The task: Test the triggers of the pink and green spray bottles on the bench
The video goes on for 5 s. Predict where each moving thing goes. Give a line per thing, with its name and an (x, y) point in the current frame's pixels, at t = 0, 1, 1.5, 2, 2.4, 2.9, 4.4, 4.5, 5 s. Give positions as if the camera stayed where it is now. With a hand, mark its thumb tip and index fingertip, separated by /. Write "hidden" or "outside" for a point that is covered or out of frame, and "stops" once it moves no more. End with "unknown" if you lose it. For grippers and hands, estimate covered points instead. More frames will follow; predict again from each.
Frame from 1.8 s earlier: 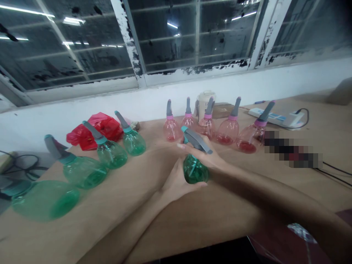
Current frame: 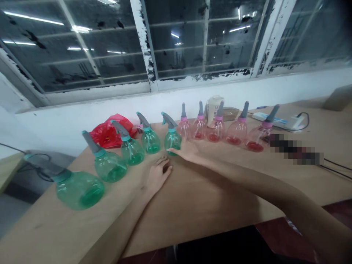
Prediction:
green spray bottle: (172, 138) (168, 133) (166, 130) stops
pink spray bottle: (184, 126) (184, 126) (186, 130) (187, 135) (191, 156) (198, 165) (205, 165) stops
left hand: (171, 166)/(171, 161) (171, 167)/(172, 162) (170, 166)/(172, 162) (171, 163)/(170, 159) (197, 151)/(185, 136) (206, 145)/(207, 139) (209, 151)/(211, 139) (209, 151)/(211, 140) (212, 146)/(210, 149)

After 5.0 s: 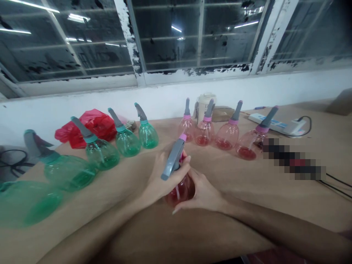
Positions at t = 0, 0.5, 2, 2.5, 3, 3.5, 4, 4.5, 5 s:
left hand: (188, 158)/(185, 162) (188, 158)/(188, 148) (188, 158)/(190, 151) (187, 157)/(189, 151) (187, 159)/(185, 160) (187, 158)/(188, 152) (186, 159)/(189, 152) (188, 159)/(187, 159) (189, 157)/(189, 152)

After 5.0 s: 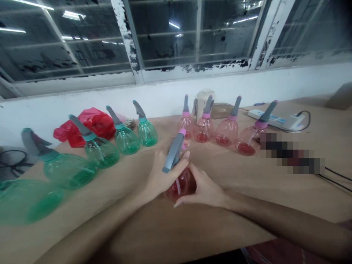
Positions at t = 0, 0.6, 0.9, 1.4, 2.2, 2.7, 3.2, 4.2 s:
pink spray bottle: (179, 176) (179, 176) (179, 176) (178, 177) (179, 173) (166, 143) (165, 128) (162, 124)
left hand: (188, 153)/(188, 148) (187, 153)/(189, 145) (187, 155)/(187, 148) (187, 154)/(185, 156) (184, 155)/(180, 142) (173, 138)/(168, 135) (171, 122)/(163, 117) (167, 119)/(160, 111)
right hand: (177, 207)/(177, 167) (177, 208)/(176, 166) (176, 207)/(175, 164) (176, 209)/(174, 165) (177, 199)/(177, 163) (181, 173)/(184, 152) (182, 171)/(182, 158) (184, 172)/(184, 161)

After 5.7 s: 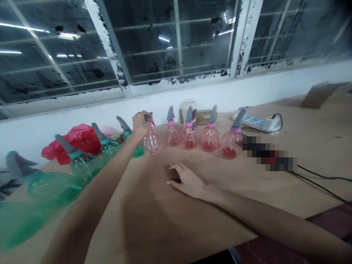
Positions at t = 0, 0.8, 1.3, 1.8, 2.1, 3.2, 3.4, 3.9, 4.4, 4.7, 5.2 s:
pink spray bottle: (172, 131) (172, 131) (172, 131) (172, 131) (172, 131) (165, 155) (171, 163) (171, 173) (173, 179) (173, 181) (173, 178)
left hand: (150, 119)/(152, 118) (154, 122)/(156, 118) (153, 120)/(152, 115) (135, 121)/(128, 119) (135, 120)/(127, 119) (166, 139)/(161, 134) (167, 150)/(162, 141) (176, 159)/(171, 147) (171, 162)/(173, 154) (174, 159)/(175, 157) (172, 160)/(173, 158)
right hand: (169, 183)/(169, 171) (169, 182)/(169, 171) (169, 183)/(168, 172) (169, 183)/(168, 172) (169, 183)/(169, 172) (167, 176)/(179, 157) (163, 188)/(174, 158) (162, 204)/(166, 166) (163, 206)/(165, 165) (165, 207)/(169, 166) (164, 202)/(170, 164)

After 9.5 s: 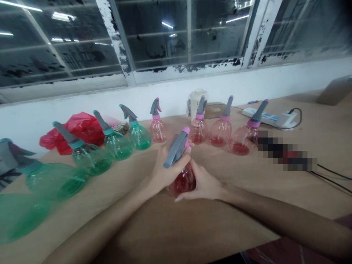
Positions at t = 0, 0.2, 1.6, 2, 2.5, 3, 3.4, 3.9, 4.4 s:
pink spray bottle: (181, 173) (181, 174) (182, 174) (181, 173) (183, 160) (176, 132) (177, 125) (178, 120) (178, 120)
right hand: (178, 203)/(177, 160) (178, 204)/(177, 157) (178, 203)/(175, 163) (178, 201)/(176, 163) (180, 186)/(182, 150) (183, 164)/(192, 144) (183, 163)/(190, 146) (185, 161)/(190, 149) (205, 144)/(208, 136)

